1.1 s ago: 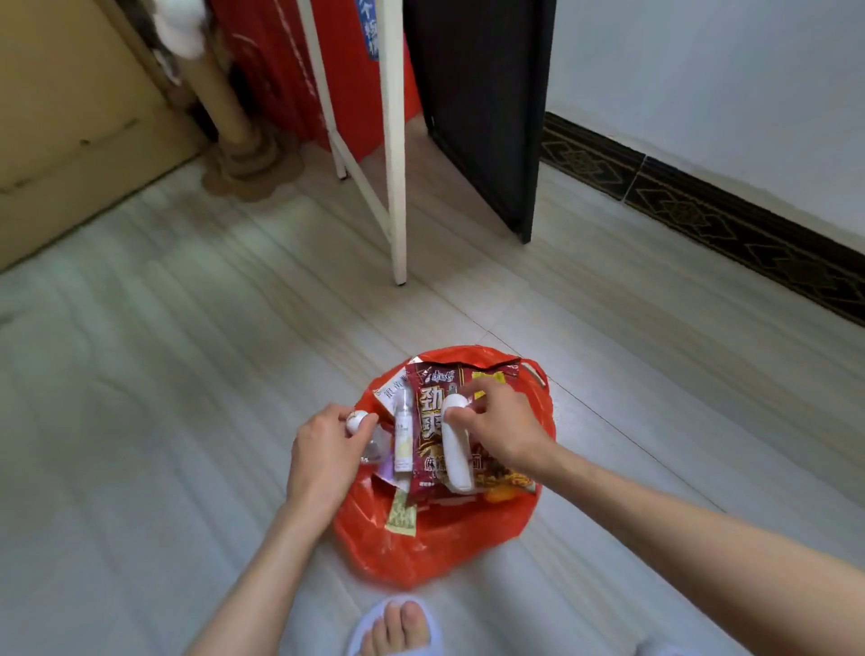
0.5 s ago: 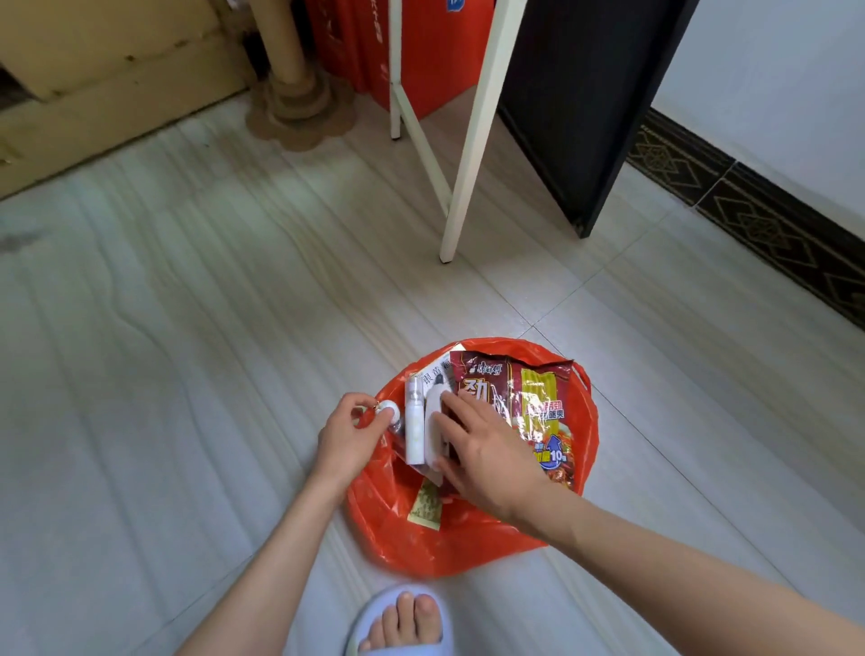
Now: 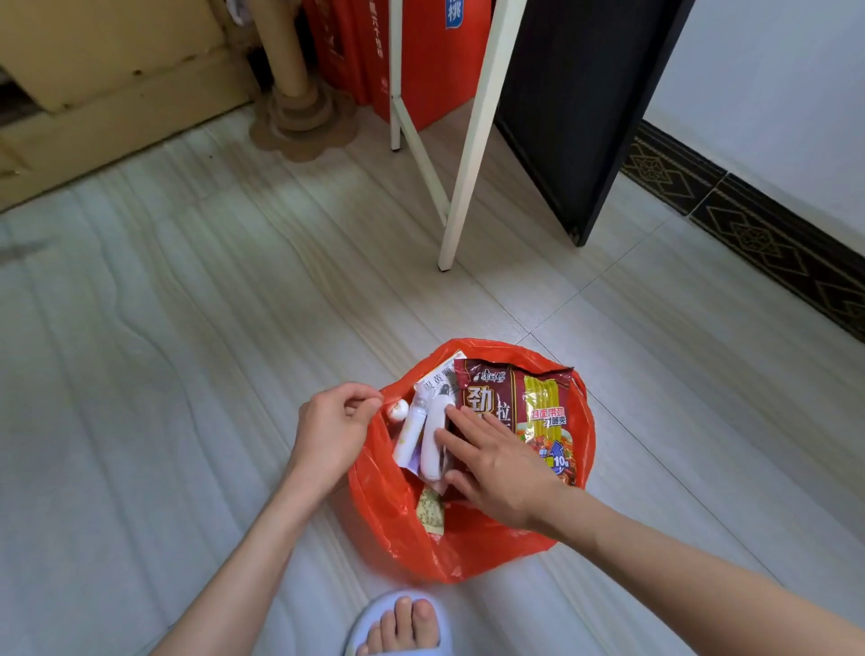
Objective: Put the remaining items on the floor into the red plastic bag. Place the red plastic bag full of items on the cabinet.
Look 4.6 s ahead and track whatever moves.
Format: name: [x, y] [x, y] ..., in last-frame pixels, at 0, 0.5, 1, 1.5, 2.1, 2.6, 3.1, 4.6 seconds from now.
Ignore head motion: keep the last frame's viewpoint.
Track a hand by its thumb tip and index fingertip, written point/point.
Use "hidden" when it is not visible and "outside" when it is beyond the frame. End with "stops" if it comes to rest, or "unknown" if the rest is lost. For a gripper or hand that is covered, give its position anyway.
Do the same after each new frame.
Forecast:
red plastic bag: [466, 463] [468, 456] [479, 438] [509, 462] [512, 468] [514, 516] [511, 385] hidden
left hand: [371, 400]/[381, 401] [353, 416]/[368, 431] [384, 391]/[383, 402] [327, 457]/[337, 438] [358, 444]/[366, 444] [326, 357]/[375, 364] [293, 253]/[313, 269] unknown
right hand: [447, 465]/[440, 432] [590, 358]/[580, 370] [578, 351]/[581, 369] [711, 323]/[715, 347] [691, 375]/[685, 400] [726, 342]/[700, 353] [658, 203]/[700, 240] unknown

